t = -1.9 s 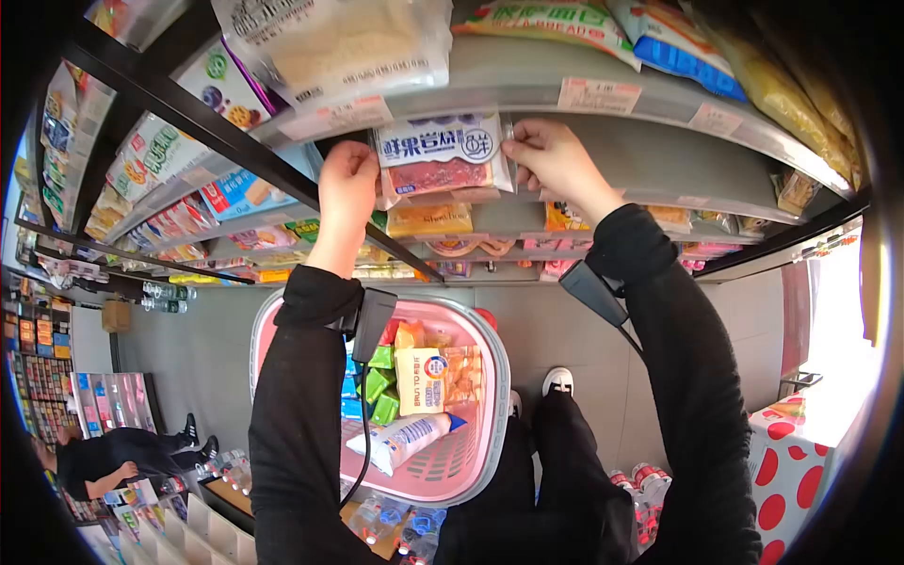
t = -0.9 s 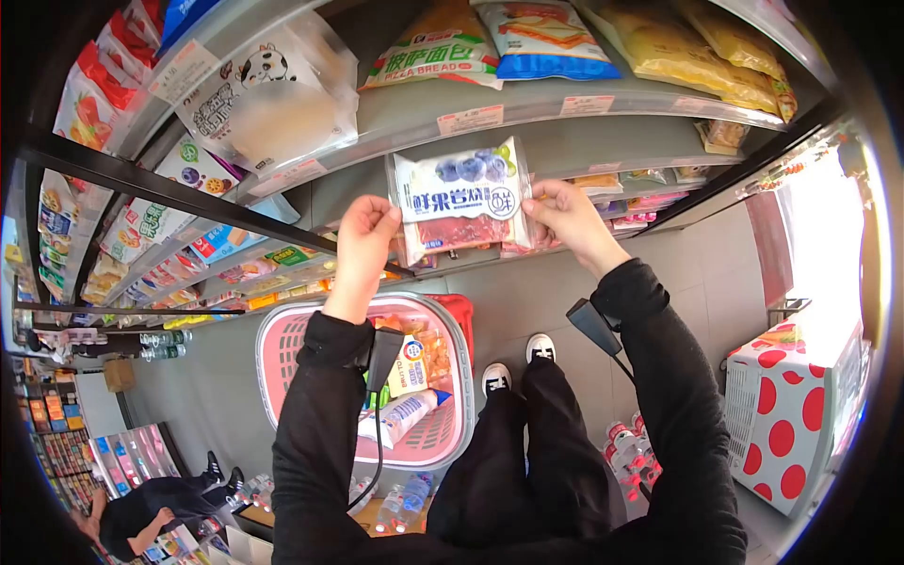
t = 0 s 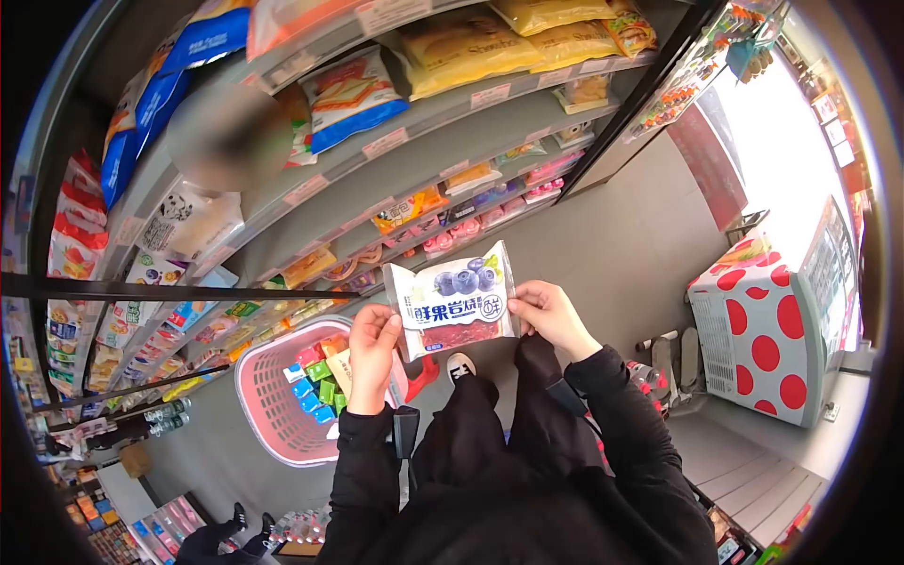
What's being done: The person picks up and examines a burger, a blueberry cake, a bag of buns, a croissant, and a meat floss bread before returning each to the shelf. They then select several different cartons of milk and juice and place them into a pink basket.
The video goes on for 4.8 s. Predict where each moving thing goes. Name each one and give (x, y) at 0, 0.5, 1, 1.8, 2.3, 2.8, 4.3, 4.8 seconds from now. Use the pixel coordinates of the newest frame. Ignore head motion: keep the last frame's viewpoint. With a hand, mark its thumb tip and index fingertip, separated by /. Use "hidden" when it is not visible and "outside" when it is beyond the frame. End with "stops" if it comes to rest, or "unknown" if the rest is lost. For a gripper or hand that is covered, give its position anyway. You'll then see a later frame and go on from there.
blueberry cake packet: (452, 302) (547, 225) (532, 179) (505, 166) (498, 189) (505, 207) (540, 216) (528, 238)
left hand: (396, 317)/(394, 315) (494, 247)/(490, 245) (477, 193)/(475, 194) (439, 187)/(435, 187) (433, 208)/(430, 207) (446, 226)/(448, 226) (490, 235)/(487, 237) (493, 250)/(490, 251)
right hand: (511, 304)/(508, 302) (597, 219)/(590, 221) (580, 168)/(575, 169) (565, 154)/(561, 157) (557, 171)/(557, 176) (562, 193)/(552, 197) (593, 209)/(592, 207) (567, 234)/(565, 232)

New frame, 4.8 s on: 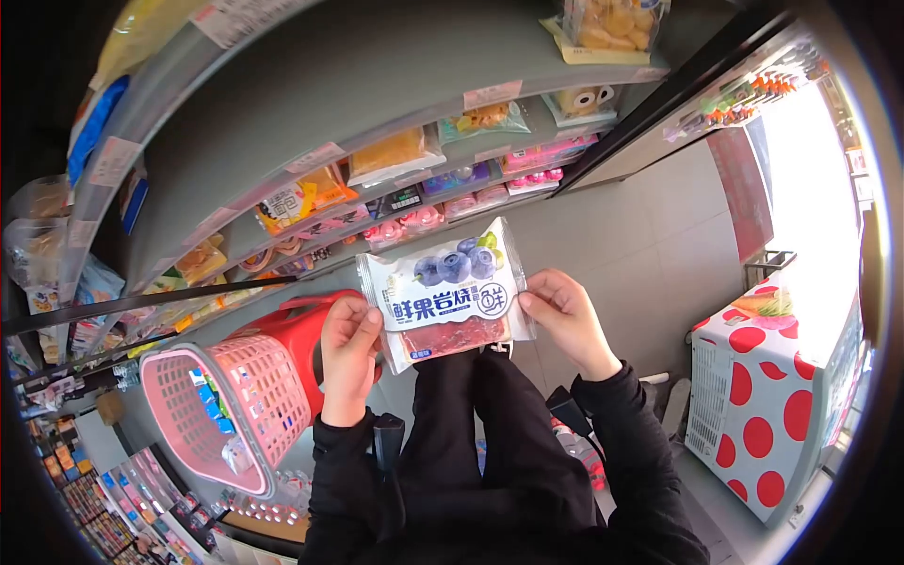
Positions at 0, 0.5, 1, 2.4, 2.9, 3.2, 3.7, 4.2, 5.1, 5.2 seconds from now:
blueberry cake packet: (445, 297) (453, 288) (404, 283) (265, 164) (135, 245) (129, 267) (129, 343) (100, 366) (110, 372) (117, 371)
left hand: (374, 310)/(371, 310) (383, 300)/(383, 299) (336, 317)/(334, 302) (199, 208)/(202, 185) (112, 261)/(115, 241) (105, 283)/(107, 264) (120, 368)/(118, 351) (103, 395)/(95, 378) (97, 378)/(104, 374) (101, 379)/(108, 374)
right hand: (523, 297)/(521, 292) (530, 289)/(527, 286) (499, 278)/(492, 269) (363, 146)/(370, 133) (147, 212)/(148, 211) (131, 229)/(132, 230) (152, 345)/(150, 336) (113, 382)/(114, 370) (126, 405)/(130, 385) (141, 407)/(146, 388)

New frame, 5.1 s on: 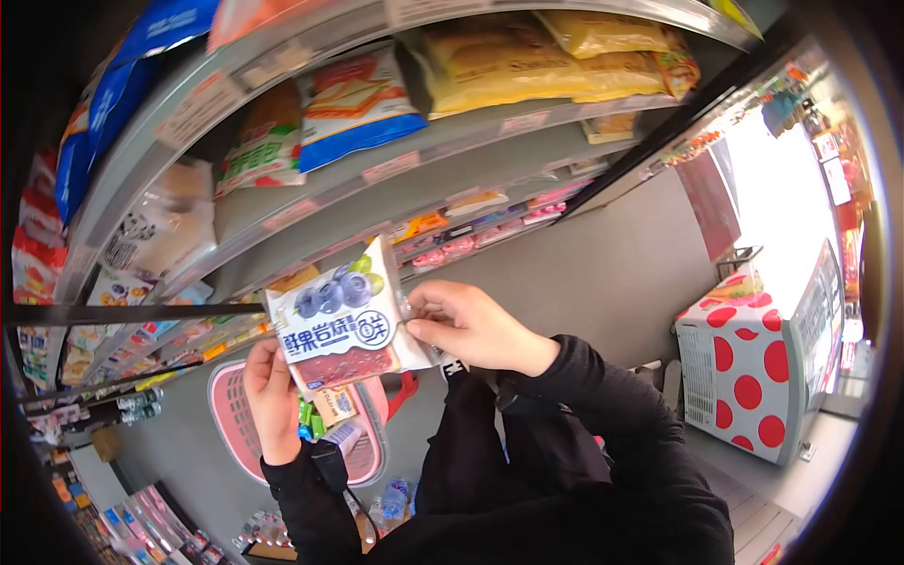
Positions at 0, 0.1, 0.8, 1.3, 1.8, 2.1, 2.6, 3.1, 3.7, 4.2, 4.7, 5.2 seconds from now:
blueberry cake packet: (343, 325) (358, 322) (505, 290) (631, 198) (661, 190) (639, 203) (558, 272) (515, 319) (480, 334) (440, 344) (382, 346) (383, 359)
left hand: (280, 349)/(288, 345) (291, 347)/(298, 342) (409, 320)/(418, 319) (525, 222)/(525, 222) (608, 194)/(604, 199) (553, 223)/(552, 227) (447, 307)/(451, 304) (405, 350)/(407, 344) (375, 362)/(382, 362) (344, 386)/(346, 384) (300, 382)/(306, 379) (306, 385)/(310, 382)
right hand: (414, 327)/(413, 314) (430, 325)/(428, 314) (589, 300)/(582, 289) (699, 217)/(695, 208) (714, 208)/(708, 199) (706, 214)/(699, 202) (651, 267)/(647, 259) (618, 305)/(613, 299) (585, 314)/(567, 306) (539, 326)/(537, 323) (477, 325)/(472, 321) (487, 355)/(481, 345)

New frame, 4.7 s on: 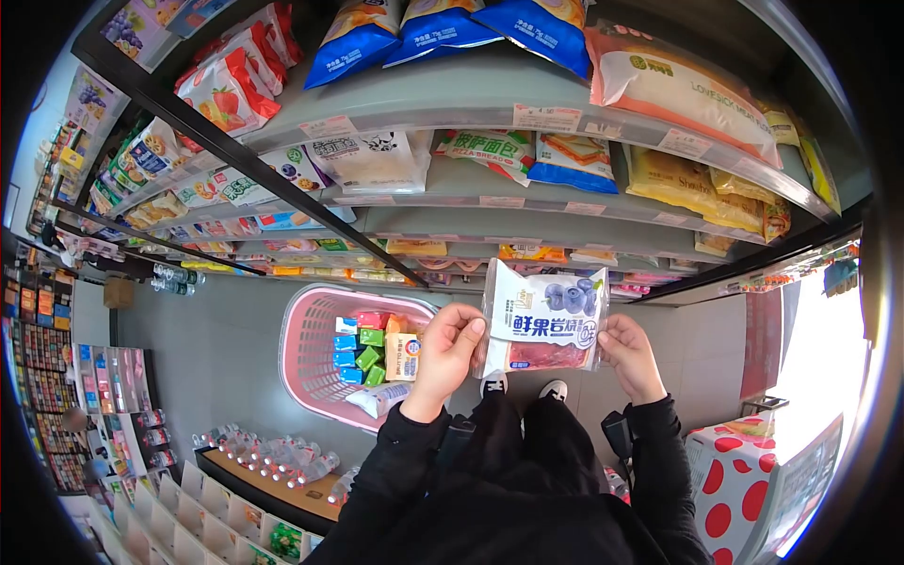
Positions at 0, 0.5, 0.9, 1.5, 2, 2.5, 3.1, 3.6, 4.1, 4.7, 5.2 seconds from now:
blueberry cake packet: (545, 321) (547, 328) (561, 351) (543, 388) (502, 305) (456, 217) (416, 196) (412, 197) (412, 199) (411, 207) (411, 207)
left hand: (480, 320)/(483, 320) (479, 325)/(479, 325) (503, 354)/(502, 351) (504, 392)/(504, 391) (461, 312)/(460, 312) (411, 229)/(417, 221) (381, 203)/(386, 197) (379, 203)/(379, 187) (375, 206)/(376, 186) (395, 358)/(401, 349) (362, 389)/(361, 378)
right hand: (602, 335)/(599, 331) (604, 355)/(602, 348) (603, 373)/(600, 366) (582, 395)/(580, 392) (543, 316)/(540, 315) (491, 225)/(488, 224) (443, 208)/(447, 204) (445, 210)/(450, 212) (469, 214)/(475, 207) (502, 353)/(500, 347) (420, 396)/(415, 387)

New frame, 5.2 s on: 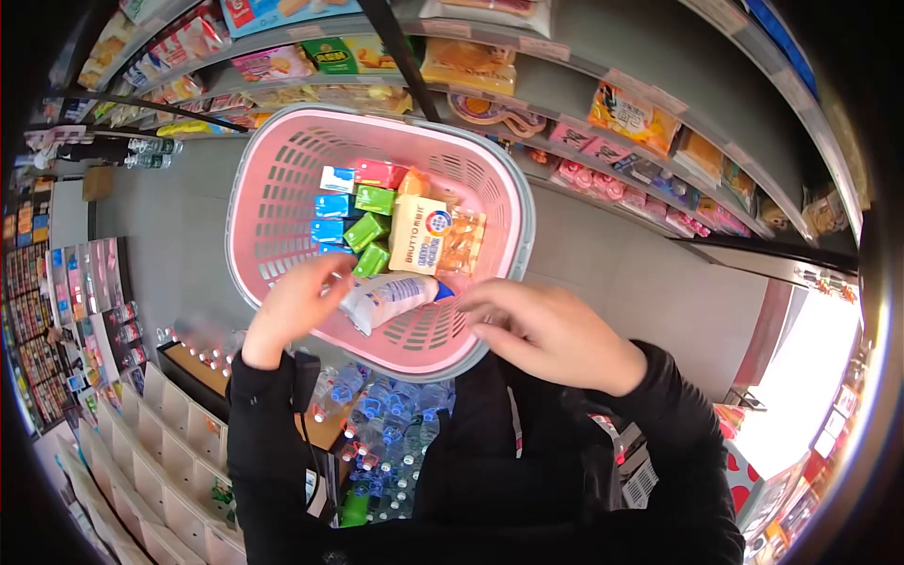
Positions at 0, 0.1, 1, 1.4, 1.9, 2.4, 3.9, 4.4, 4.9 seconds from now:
Brutto bag of mini buns: (436, 236) (436, 236) (334, 225) (442, 242) (587, 235) (646, 302) (812, 191) (803, 191) (799, 185)
left hand: (352, 286)/(352, 266) (348, 231)/(346, 228) (289, 199)/(312, 197) (420, 184)/(439, 189) (513, 256)/(514, 241) (619, 317)/(617, 315) (809, 164)/(809, 164) (799, 180)/(795, 171) (707, 156)/(695, 131)
right hand: (489, 327)/(477, 304) (418, 271)/(405, 257) (386, 198)/(366, 159) (489, 199)/(477, 201) (662, 223)/(640, 223) (694, 306)/(676, 304) (824, 213)/(824, 211) (812, 214)/(810, 208) (762, 236)/(767, 220)

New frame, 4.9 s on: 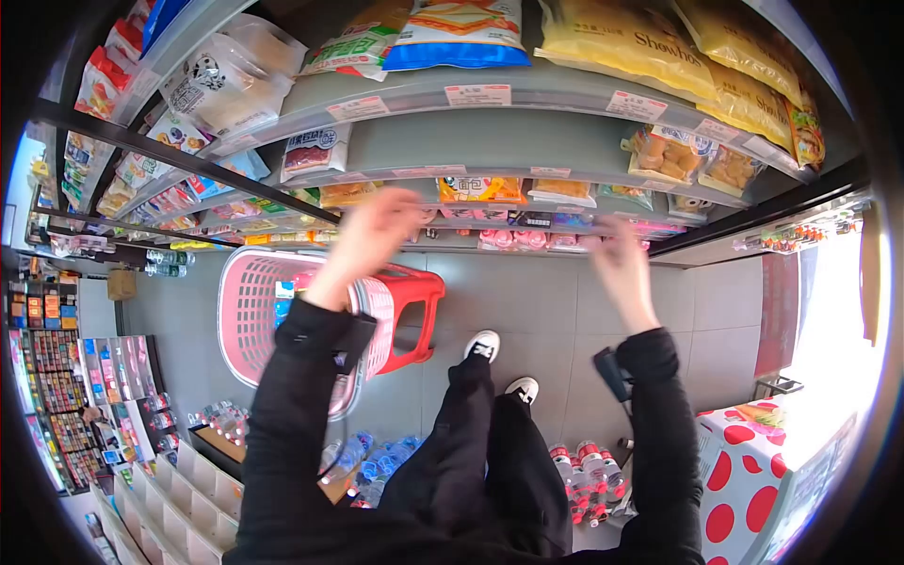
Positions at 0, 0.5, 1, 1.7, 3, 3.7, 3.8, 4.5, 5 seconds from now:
blueberry cake packet: (316, 150) (317, 161) (490, 142) (567, 137) stops
white and blue croissant packet: (325, 373) (325, 373) (325, 373) (325, 373) (328, 364) (304, 267) (318, 260) (341, 175) (331, 213)
left hand: (419, 220)/(420, 201) (296, 141)/(295, 139) (442, 122)/(449, 124) (312, 301)/(320, 286) (299, 360)/(301, 354) (246, 215)/(263, 215) (257, 219)/(278, 216) (297, 222)/(310, 200) (288, 272)/(296, 240)
right hand: (592, 242)/(602, 221) (334, 143)/(338, 134) (537, 128)/(542, 121) (421, 285)/(408, 258) (318, 374)/(314, 356) (288, 304)/(304, 265) (302, 290)/(318, 262) (315, 207)/(340, 183) (302, 255)/(320, 222)

